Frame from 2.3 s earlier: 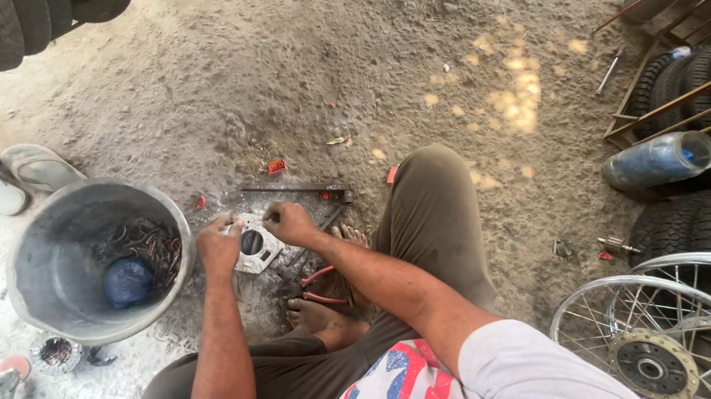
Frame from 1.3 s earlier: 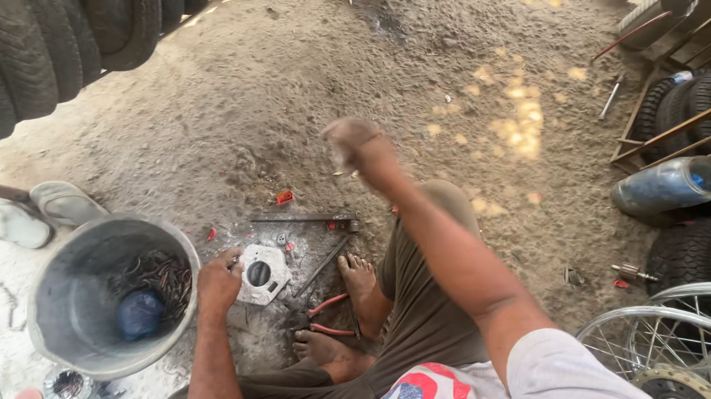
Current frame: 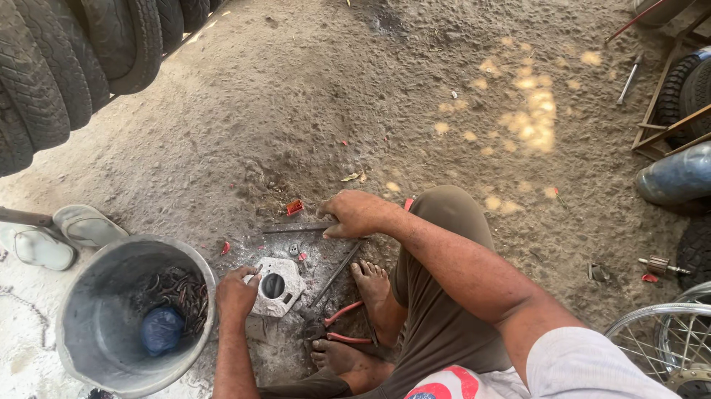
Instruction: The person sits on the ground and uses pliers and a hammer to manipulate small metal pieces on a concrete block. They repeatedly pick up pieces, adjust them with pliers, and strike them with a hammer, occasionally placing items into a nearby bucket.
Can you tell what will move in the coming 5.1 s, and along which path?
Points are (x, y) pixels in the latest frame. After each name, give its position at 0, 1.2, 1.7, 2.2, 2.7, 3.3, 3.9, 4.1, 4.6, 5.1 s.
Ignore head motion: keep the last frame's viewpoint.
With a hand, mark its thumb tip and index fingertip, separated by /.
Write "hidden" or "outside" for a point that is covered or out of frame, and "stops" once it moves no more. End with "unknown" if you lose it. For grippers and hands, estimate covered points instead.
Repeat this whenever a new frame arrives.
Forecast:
right hand: (327, 236)/(322, 215) (321, 250)/(313, 226) (324, 249)/(316, 225) (322, 249)/(314, 226) (321, 249)/(313, 224) (322, 248)/(315, 225) (325, 244)/(314, 218) stops

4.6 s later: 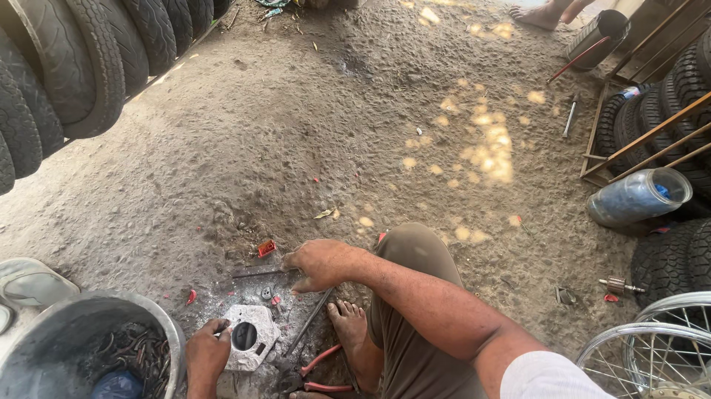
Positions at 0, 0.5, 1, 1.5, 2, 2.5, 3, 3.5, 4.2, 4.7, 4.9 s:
red-handled pliers: (311, 374) (311, 374) (311, 374) (311, 374) (311, 374) (311, 374) (311, 374) (299, 383) (271, 366) (258, 295) (257, 280)
small thin metal piece: (220, 331) (221, 329) (211, 327) (208, 336) (207, 332) (202, 324) (196, 314) (187, 319) (185, 324) (209, 323) (211, 322)
left hand: (228, 329)/(223, 322) (228, 332)/(222, 322) (220, 322)/(217, 315) (218, 329)/(210, 323) (217, 330)/(207, 323) (219, 321)/(207, 316) (203, 318)/(207, 314) (192, 322)/(200, 317) (198, 318)/(199, 318) (220, 323)/(217, 321) (226, 308)/(221, 302)
right hand: (293, 296)/(285, 267) (296, 294)/(288, 267) (292, 295)/(285, 268) (294, 293)/(289, 266) (297, 291)/(293, 267) (297, 288)/(291, 259) (316, 343)/(316, 338) (311, 369)/(313, 363) (279, 377)/(285, 364) (252, 312)/(268, 309) (265, 302)/(273, 295)

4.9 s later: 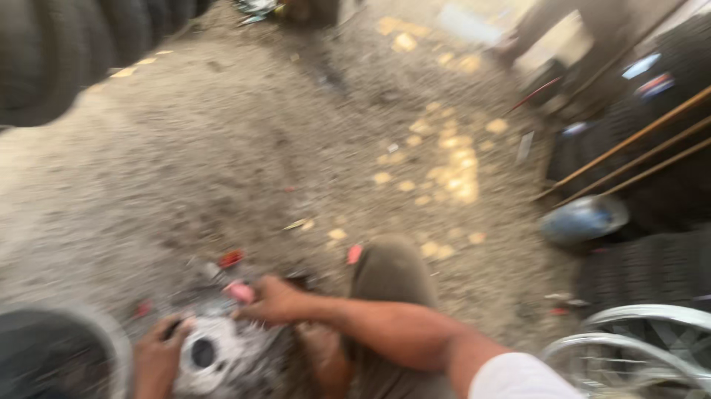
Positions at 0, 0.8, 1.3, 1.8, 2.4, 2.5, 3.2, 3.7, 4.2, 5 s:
red-handled pliers: (235, 289) (241, 308) (236, 308) (242, 305) (240, 302) (239, 296) (218, 305) (239, 287) (240, 283) (224, 301)
small thin metal piece: (176, 334) (183, 326) (183, 325) (189, 329) (189, 320) (186, 320) (177, 327) (188, 315) (183, 322) (169, 328)
left hand: (194, 320)/(188, 314) (195, 322)/(191, 313) (192, 327)/(186, 315) (201, 329)/(197, 324) (197, 323)/(188, 320) (191, 324)/(183, 324) (184, 324)/(174, 328) (192, 318)/(187, 325) (186, 326)/(181, 326) (172, 334)/(166, 337)
right hand: (241, 312)/(249, 306) (251, 328)/(257, 315) (244, 328)/(250, 317) (260, 314)/(256, 305) (252, 319)/(252, 305) (247, 316)/(249, 301) (240, 321)/(245, 311) (244, 309)/(253, 301) (255, 304)/(257, 295) (238, 324)/(238, 302)

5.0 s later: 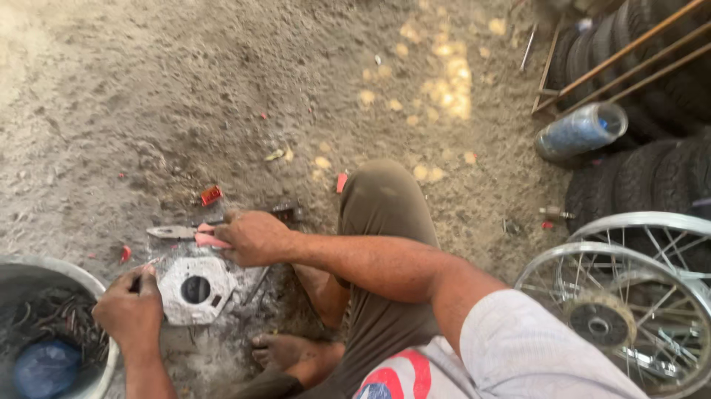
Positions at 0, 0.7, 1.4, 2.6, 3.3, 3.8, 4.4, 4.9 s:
red-handled pliers: (201, 235) (203, 236) (211, 230) (195, 235) (198, 229) (200, 231) (197, 240) (223, 254)
small thin metal piece: (148, 267) (154, 270) hidden (131, 266) (124, 255) (122, 256) (120, 264) (118, 271)
left hand: (152, 272)/(147, 275) (155, 275)/(150, 269) (133, 268)/(131, 257) (125, 264)/(133, 266) (137, 254)/(125, 251) (134, 255)/(122, 253) (136, 269)/(127, 266) (128, 275)/(122, 269)
right hand: (219, 258)/(216, 236) (221, 259)/(223, 242) (218, 237)/(242, 234) (224, 252)/(228, 235) (227, 248)/(230, 233) (228, 247)/(230, 233) (229, 254)/(217, 234) (246, 269)/(245, 254)

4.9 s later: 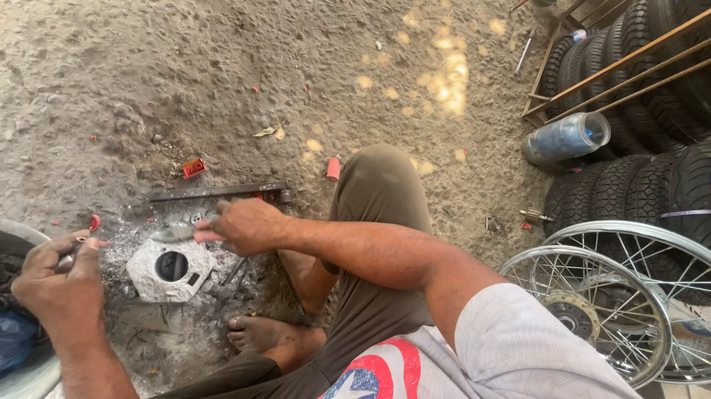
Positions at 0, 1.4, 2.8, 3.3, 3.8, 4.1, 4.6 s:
red-handled pliers: (198, 232) hidden hidden (267, 270) stops
metal hammer: (235, 269) (235, 269) hidden (203, 207) (181, 234) (179, 226) (180, 215)
small thin metal piece: (79, 242) (110, 241) hidden (147, 240) (156, 238) stops
left hand: (90, 248)/(83, 241) (113, 240)/(105, 232) (135, 253)/(124, 249) (144, 240)/(137, 243) (161, 234)/(152, 239) stops
right hand: (222, 250)/(222, 234) (271, 274)/(276, 266) (234, 255)/(228, 250) (192, 225)/(205, 231) (171, 245)/(198, 247) (168, 236)/(193, 243) (162, 225)/(189, 228)

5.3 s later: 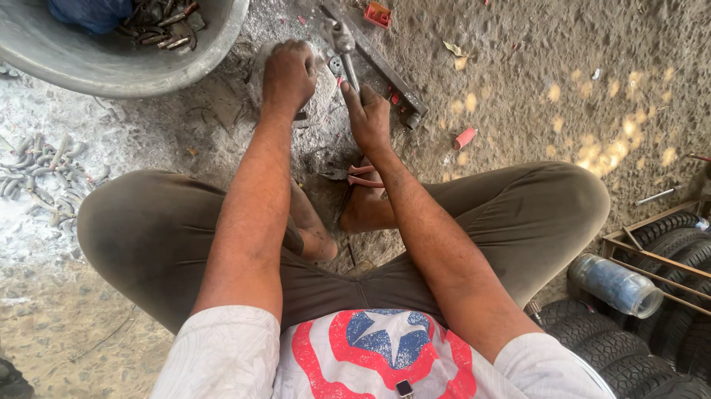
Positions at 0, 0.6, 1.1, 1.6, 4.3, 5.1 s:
metal hammer: (351, 75) (346, 90) (349, 86) (356, 129) (306, 154) (306, 154)
small thin metal piece: (319, 62) (312, 59) (317, 63) (304, 72) hidden (287, 59)
left hand: (313, 59)/(315, 60) (315, 53)/(313, 49) (313, 62)/(311, 59) (313, 70)/(301, 72) unknown
right hand: (338, 72)/(344, 96) (333, 85)/(345, 112) (337, 84)/(347, 110) (347, 130)/(356, 133) (281, 113)/(285, 108) (301, 56)/(305, 28)

